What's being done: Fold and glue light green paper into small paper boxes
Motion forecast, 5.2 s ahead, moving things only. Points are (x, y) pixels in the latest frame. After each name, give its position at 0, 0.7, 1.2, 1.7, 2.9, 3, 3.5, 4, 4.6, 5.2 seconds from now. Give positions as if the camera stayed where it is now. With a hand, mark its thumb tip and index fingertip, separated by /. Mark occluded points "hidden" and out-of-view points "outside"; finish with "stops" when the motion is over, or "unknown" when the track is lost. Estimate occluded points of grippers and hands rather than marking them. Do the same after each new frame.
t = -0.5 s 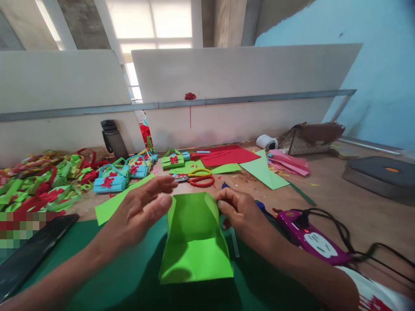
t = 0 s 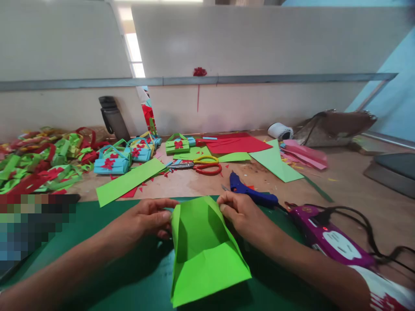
light green folded paper box: (206, 249) (192, 238) (193, 229) (202, 231) (194, 236) (194, 237) (192, 238) stops
left hand: (176, 213)/(183, 208) (175, 218)/(177, 205) (167, 247)/(183, 241) (169, 248)/(182, 246) (157, 256)/(176, 241) (163, 267)/(175, 242) (172, 261)/(169, 252) (166, 255)/(183, 233) (163, 233)/(180, 224) (168, 243)/(189, 225)
right hand: (219, 208)/(218, 213) (200, 269)/(196, 234) (200, 250)/(194, 242) (235, 218)/(227, 224) (224, 269)/(224, 255) (218, 266)/(222, 251) (212, 261)/(214, 248) (211, 271)/(201, 238) (218, 277)/(199, 223) (216, 276)/(194, 231)

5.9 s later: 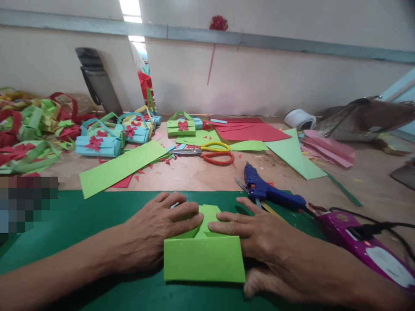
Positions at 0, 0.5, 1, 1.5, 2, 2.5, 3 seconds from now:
blue hot glue gun: (261, 187) (261, 187) (256, 183) (294, 159) (248, 183) (262, 210) (243, 214)
left hand: (186, 246)/(205, 223) (190, 253)/(212, 225) (186, 248)/(210, 229) (186, 249)/(210, 231) (180, 251)/(206, 230) (178, 235)/(188, 233) (177, 237)/(183, 241)
right hand: (244, 295)/(215, 262) outside/(219, 269) (275, 201)/(265, 186) (279, 176)/(280, 171) (245, 216)/(248, 233) (263, 234)/(266, 238) (246, 237)/(244, 235)

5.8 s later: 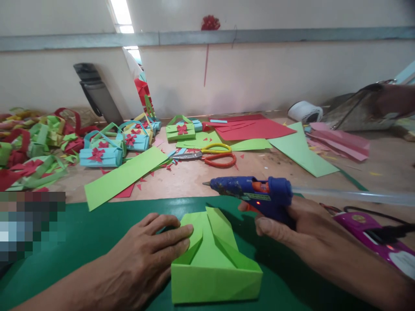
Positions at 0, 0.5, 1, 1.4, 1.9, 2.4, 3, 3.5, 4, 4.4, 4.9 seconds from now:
blue hot glue gun: (263, 194) (251, 195) (246, 198) (247, 194) (255, 198) (256, 200) (250, 200) (248, 198) (248, 199) (252, 193) (270, 198)
left hand: (176, 261)/(195, 244) (188, 236)/(196, 235) (201, 238)/(219, 232) (204, 235)/(212, 237) (209, 228)/(223, 226) (212, 229)/(225, 224) (207, 227)/(222, 220) (206, 222)/(218, 216) (202, 218)/(211, 212) (204, 224)/(220, 217) (203, 223)/(223, 216)
right hand: (254, 218)/(255, 210) (239, 204)/(238, 209) (236, 206)/(230, 211) (237, 202)/(229, 203) (246, 205)/(233, 201) (245, 208)/(233, 203) (242, 211)/(230, 207) (242, 210)/(233, 213) (241, 209)/(230, 207) (245, 203)/(235, 202) (266, 221)/(260, 224)

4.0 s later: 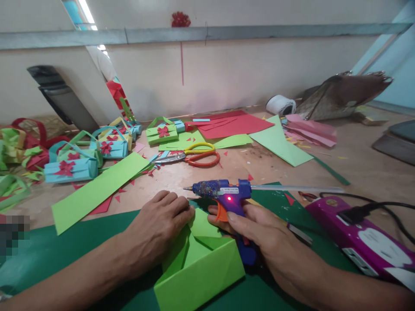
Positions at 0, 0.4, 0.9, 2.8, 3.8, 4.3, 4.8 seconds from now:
light green folded paper box: (199, 261) (200, 261) (200, 264) (190, 287) (192, 283) (193, 281) (194, 279)
blue hot glue gun: (230, 198) (233, 191) (250, 194) (278, 224) (267, 230) (262, 232) (267, 196)
left hand: (187, 222)/(197, 215) (190, 229)/(205, 219) (186, 229)/(207, 218) (147, 265)/(171, 264) unknown
right hand: (223, 210)/(214, 208) (225, 202)/(218, 202) (247, 219)/(242, 222) (304, 244)/(283, 240) (285, 255)/(277, 261) (281, 254)/(270, 259) (272, 216)/(275, 236)

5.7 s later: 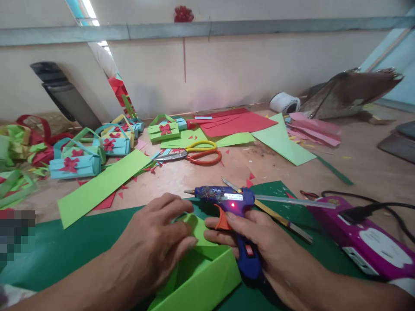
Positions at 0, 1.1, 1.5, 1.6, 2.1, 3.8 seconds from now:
left hand: (194, 236)/(194, 245) (189, 267)/(207, 236) (186, 257)/(195, 247) (185, 253)/(194, 249) (172, 219)/(191, 222) (169, 217)/(191, 222)

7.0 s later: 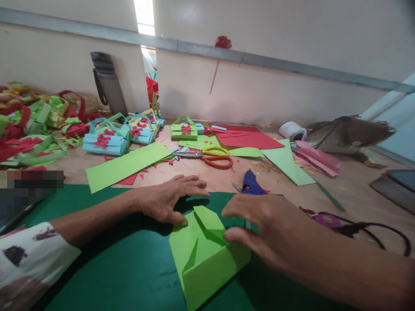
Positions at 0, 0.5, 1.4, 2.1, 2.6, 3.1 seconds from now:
light green folded paper box: (205, 255) (202, 251) (201, 253) (200, 253) (198, 253) (195, 256)
left hand: (184, 224)/(208, 196) (183, 224)/(203, 212) (184, 224)/(201, 212) (185, 225)/(203, 213) (185, 224)/(203, 215) (195, 212)/(202, 214)
right hand: (229, 227)/(232, 227) (221, 235)/(220, 235) (200, 231)/(194, 217) (230, 230)/(222, 220) unknown

